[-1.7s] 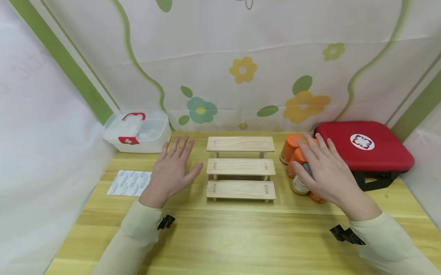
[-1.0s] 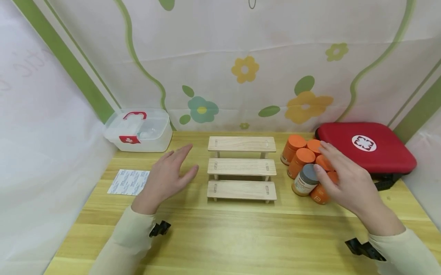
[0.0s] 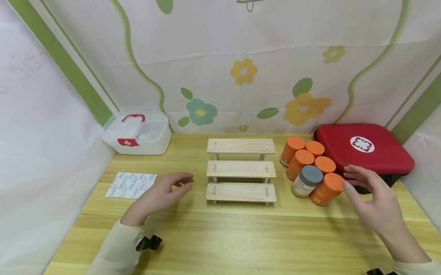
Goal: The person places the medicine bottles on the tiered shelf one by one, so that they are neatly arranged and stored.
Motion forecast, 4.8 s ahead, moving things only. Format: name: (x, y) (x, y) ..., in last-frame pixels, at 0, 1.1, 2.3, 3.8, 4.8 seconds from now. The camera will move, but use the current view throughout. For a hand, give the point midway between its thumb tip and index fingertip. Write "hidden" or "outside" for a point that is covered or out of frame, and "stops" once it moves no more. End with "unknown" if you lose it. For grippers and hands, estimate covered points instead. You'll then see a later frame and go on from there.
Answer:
orange medicine bottle: (327, 189) (327, 189) (331, 188) (336, 177) (315, 169)
left hand: (191, 183) (208, 192) stops
right hand: (348, 176) (336, 188) (342, 189) (347, 172) (324, 162)

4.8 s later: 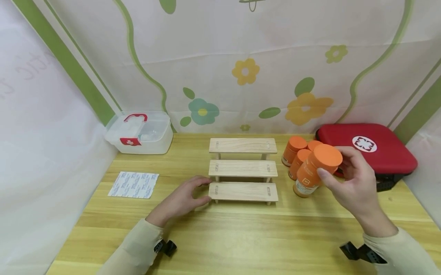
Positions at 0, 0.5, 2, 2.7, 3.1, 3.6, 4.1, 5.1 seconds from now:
orange medicine bottle: (319, 166) (308, 159) (285, 148) (273, 145) (268, 145) (259, 144) (251, 143) (237, 137)
right hand: (326, 161) (317, 157) (292, 146) (280, 142) (272, 141) (262, 139) (255, 137) (240, 131)

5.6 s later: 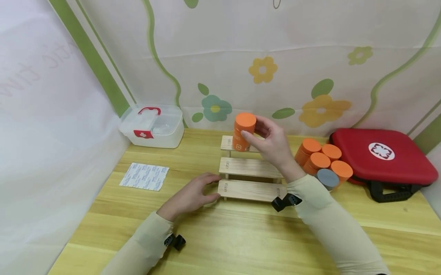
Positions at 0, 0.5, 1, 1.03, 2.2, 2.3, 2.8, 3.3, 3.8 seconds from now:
orange medicine bottle: (244, 131) (237, 130) (235, 128) stops
right hand: (246, 125) (238, 122) (236, 120) (236, 120) (235, 124) (237, 124) (243, 127) (252, 133) (267, 140)

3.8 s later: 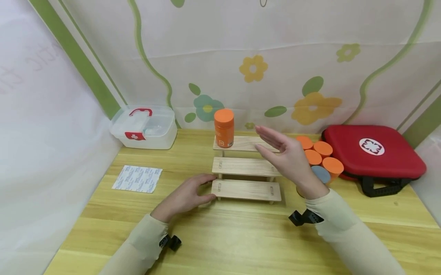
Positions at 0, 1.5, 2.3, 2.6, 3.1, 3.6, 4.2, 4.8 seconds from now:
right hand: (258, 139) (300, 157) (326, 168) (335, 171) (348, 171) (346, 172) (338, 172) (335, 172)

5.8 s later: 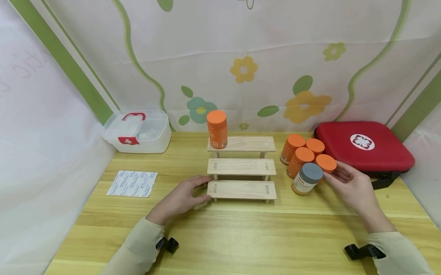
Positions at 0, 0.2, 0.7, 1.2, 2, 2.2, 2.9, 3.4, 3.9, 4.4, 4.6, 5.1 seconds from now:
orange medicine bottle: (325, 166) (325, 166) (327, 166) (332, 165) (340, 156) (342, 153) (337, 142) (325, 139) (314, 134) (303, 131) (299, 130) (290, 129)
right hand: (329, 169) (329, 168) (333, 167) (340, 165) (351, 156) (353, 153) (347, 143) (337, 138) (324, 134) (312, 130) (308, 129) (300, 127)

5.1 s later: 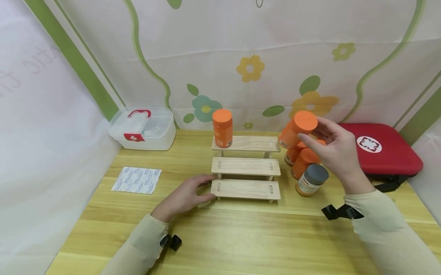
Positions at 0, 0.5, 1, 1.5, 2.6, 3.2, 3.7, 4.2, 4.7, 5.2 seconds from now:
orange medicine bottle: (297, 130) (287, 129) (280, 129) (275, 130) stops
right hand: (306, 128) (296, 126) (287, 125) (281, 126) (276, 124) (276, 125) (281, 123) (294, 129) (307, 139) (320, 153)

